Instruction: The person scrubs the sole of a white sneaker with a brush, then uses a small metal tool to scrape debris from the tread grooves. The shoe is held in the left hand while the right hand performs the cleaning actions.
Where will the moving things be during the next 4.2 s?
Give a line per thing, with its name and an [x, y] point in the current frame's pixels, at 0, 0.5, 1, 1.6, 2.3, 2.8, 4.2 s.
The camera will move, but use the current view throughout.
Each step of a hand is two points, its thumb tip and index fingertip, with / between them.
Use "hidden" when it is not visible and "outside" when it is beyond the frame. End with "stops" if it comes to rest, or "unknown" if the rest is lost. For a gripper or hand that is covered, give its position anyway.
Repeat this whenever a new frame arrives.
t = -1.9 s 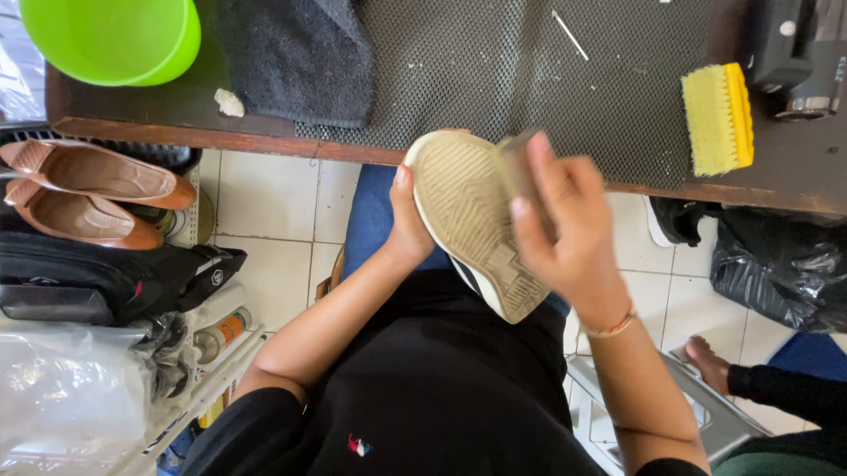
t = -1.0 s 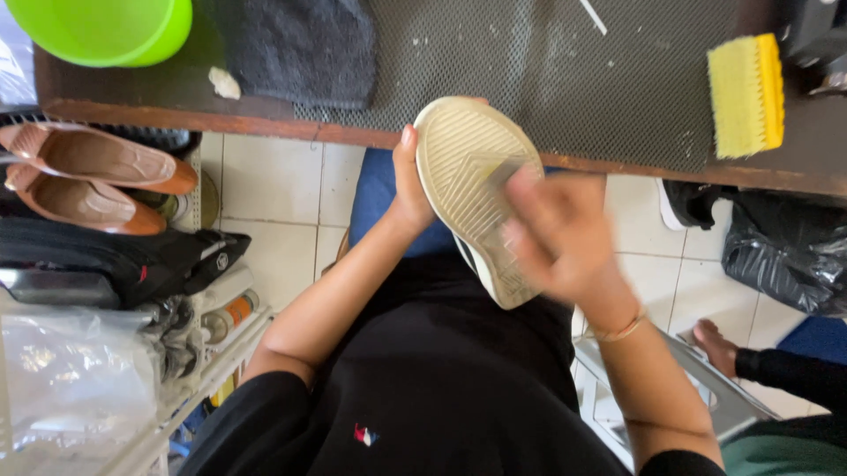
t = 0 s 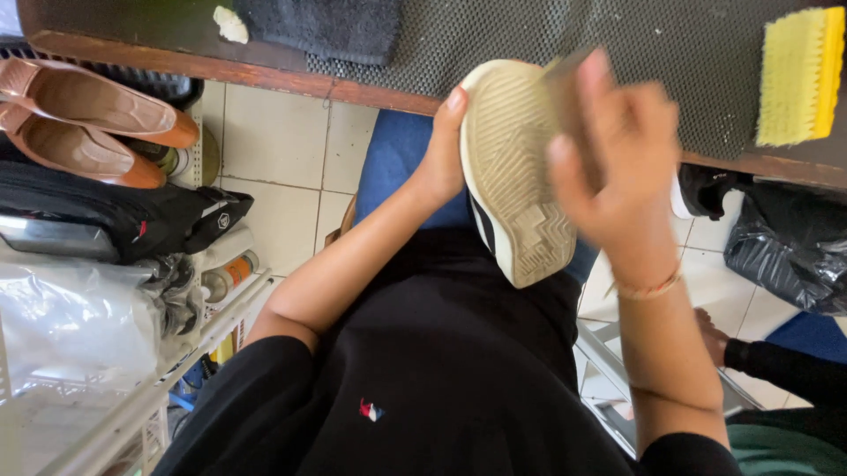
sneaker with cream-white sole: [516, 172] [509, 174] [515, 150] [521, 152] [513, 180] [521, 169] [514, 167]
wooden scrub brush: [572, 116] [529, 147] [482, 181] [489, 170] [544, 157] [510, 227] [556, 174]
left hand: [463, 85]/[531, 74] [455, 91]/[530, 79] [455, 94]/[523, 76] [465, 96]/[532, 83] [453, 88]/[516, 71] [446, 109]/[522, 71] [463, 95]/[505, 52]
right hand: [560, 137]/[596, 65] [521, 167]/[517, 118] [481, 208]/[474, 171] [487, 199]/[478, 158] [538, 193]/[540, 141] [508, 246]/[490, 203] [549, 205]/[599, 144]

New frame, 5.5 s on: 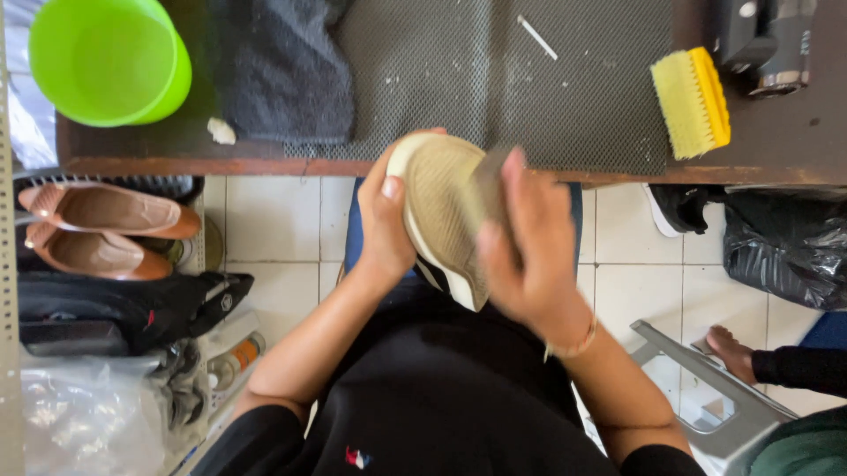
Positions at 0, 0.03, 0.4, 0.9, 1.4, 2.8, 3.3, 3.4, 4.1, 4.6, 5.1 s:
sneaker with cream-white sole: [445, 218] [444, 219] [448, 210] [451, 219] [445, 215] [436, 216] [428, 224] [428, 223] [404, 206] [453, 157] [491, 108]
wooden scrub brush: [487, 196] [472, 225] [470, 213] [478, 191] [484, 177] [514, 166] [584, 151] [589, 151] [626, 39] [614, 25] [628, 25]
left hand: [385, 175]/[434, 129] [389, 174]/[436, 129] [398, 160]/[440, 123] [391, 172]/[447, 129] [377, 157]/[433, 122] [345, 154]/[406, 123] [345, 151]/[415, 118] [340, 151]/[412, 122] [310, 99]/[398, 93] [370, 17]/[452, 19] outside
right hand: [489, 227]/[509, 158] [476, 237]/[493, 171] [468, 246]/[485, 181] [482, 215]/[493, 154] [488, 198]/[495, 136] [516, 178]/[534, 127] [614, 149]/[577, 111] [617, 149]/[580, 113] [652, 33]/[656, 9] [632, 18]/outside [519, 206]/[517, 130]

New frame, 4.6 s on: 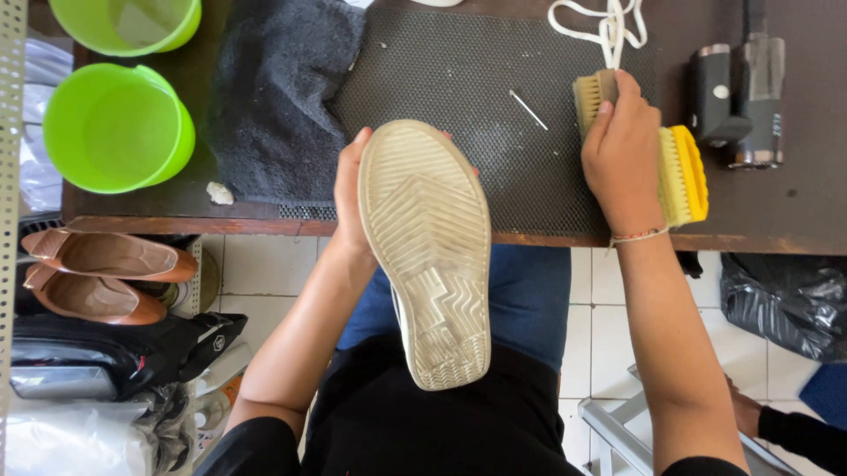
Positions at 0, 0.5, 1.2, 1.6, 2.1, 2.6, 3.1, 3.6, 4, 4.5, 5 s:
sneaker with cream-white sole: [429, 251] [467, 203] [484, 180] [475, 131] [437, 138] [421, 135] [392, 134] [399, 158] [407, 158] [421, 156] [419, 158]
thin white swab-like pick: [528, 110] [528, 110] [528, 110] [528, 110] [528, 110] [527, 100] [540, 97] [547, 161] [543, 160] [533, 174] [527, 178]
left hand: [351, 131]/[430, 126] [406, 83]/[450, 66] [485, 144]/[520, 93] [456, 23]/[499, 48] [424, 29]/[481, 63] [396, 53]/[465, 66] [389, 34]/[458, 47] [431, 83]/[487, 130] [453, 84]/[495, 149] [463, 106]/[494, 158] [462, 113]/[493, 160]
right hand: [605, 109]/[617, 75] [493, 294]/[497, 210] [492, 225]/[495, 180] [477, 196]/[477, 152] [545, 93]/[546, 75] [535, 86]/[537, 83] [534, 82]/[533, 40] [561, 124]/[546, 110] [552, 120]/[542, 112] [554, 124]/[540, 124] [543, 127]/[545, 128]

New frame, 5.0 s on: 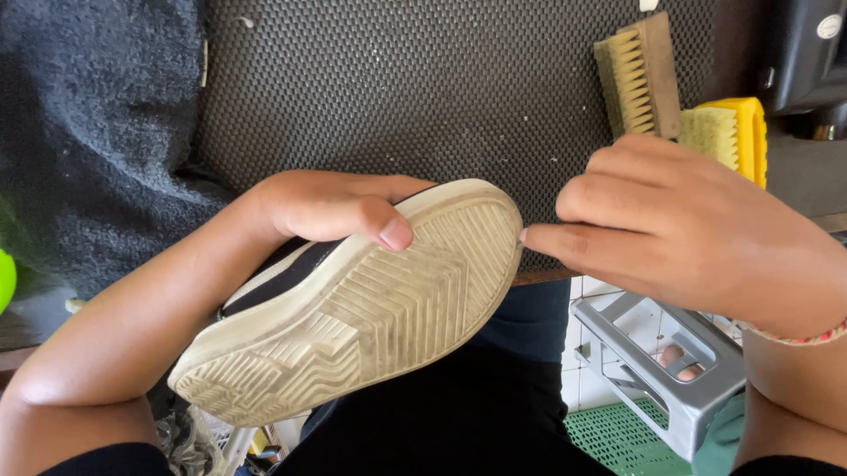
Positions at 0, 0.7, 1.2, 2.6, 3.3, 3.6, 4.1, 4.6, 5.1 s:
sneaker with cream-white sole: [355, 307] [348, 303] [350, 302] [350, 303] [344, 305] [341, 307] [337, 309] stops
thin white swab-like pick: [521, 242] [511, 269] [514, 267] [509, 283] [523, 264] [517, 275] [518, 270] [520, 268] [513, 278]
right hand: [546, 231]/[551, 234] [534, 265]/[518, 260] [543, 259]/[520, 256] [523, 278]/[514, 273] [549, 261]/[531, 253] [548, 267]/[530, 260] [539, 261]/[523, 261] [552, 264]/[528, 264] [529, 270]/[509, 281]

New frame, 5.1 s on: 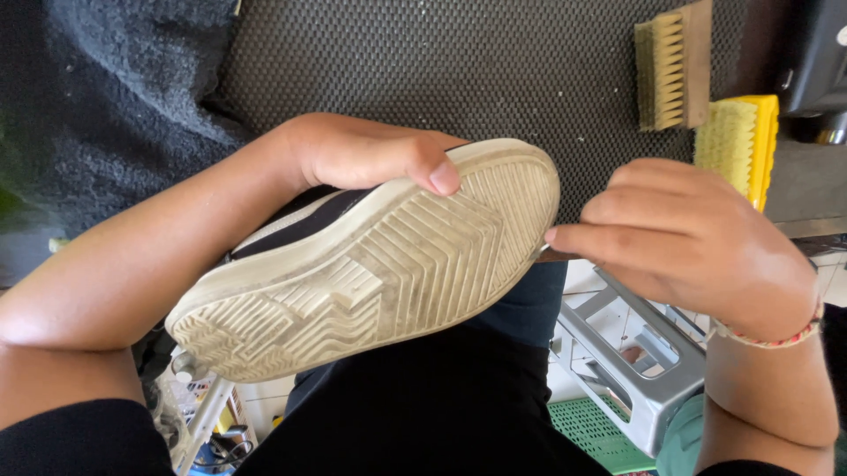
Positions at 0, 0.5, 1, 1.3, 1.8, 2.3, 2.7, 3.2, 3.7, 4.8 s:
thin white swab-like pick: [544, 247] [535, 260] [530, 267] [535, 258] [516, 280] [519, 272] [501, 291] [504, 287] [477, 304] [452, 317]
left hand: [457, 180]/[500, 212] [456, 178]/[505, 207] [454, 181]/[503, 207] [457, 178]/[504, 206] [452, 176]/[493, 206] [451, 170]/[495, 211] [447, 171]/[496, 209] [447, 172]/[482, 219] [445, 175]/[481, 226] [443, 172]/[465, 240]
right hand: [582, 229]/[558, 241] [564, 251]/[548, 251] [564, 248]/[541, 261] [560, 246]/[557, 252] [546, 267]/[541, 276] [544, 268]/[547, 273] [532, 284]/[521, 292] [530, 279]/[534, 291] [502, 295]/[497, 305] [469, 308]/[487, 329]

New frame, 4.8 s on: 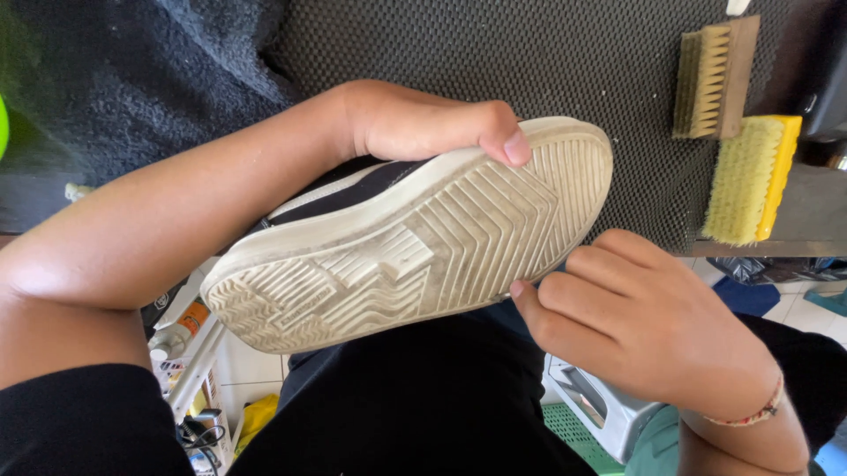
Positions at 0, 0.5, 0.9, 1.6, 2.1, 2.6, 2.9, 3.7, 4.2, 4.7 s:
sneaker with cream-white sole: [416, 238] [413, 237] [421, 248] [452, 253] [456, 247] [458, 252] [449, 255] [430, 265] stops
thin white swab-like pick: [507, 295] [500, 301] [675, 248] [651, 218] [620, 207] [609, 202] [623, 205] [623, 199] [624, 203] [617, 209]
left hand: [525, 145]/[519, 221] [522, 145]/[521, 211] [541, 160]/[549, 203] [544, 195]/[577, 174] [549, 190]/[575, 172] [546, 208]/[581, 210] [532, 206]/[572, 206] stops
right hand: [525, 286]/[544, 308] [521, 301]/[533, 309] [694, 246]/[699, 241] [646, 215]/[645, 209] [629, 217]/[637, 221] [622, 215]/[621, 211] [639, 221]/[632, 210] [643, 212]/[640, 201] [649, 213]/[637, 199] [634, 221]/[637, 216]

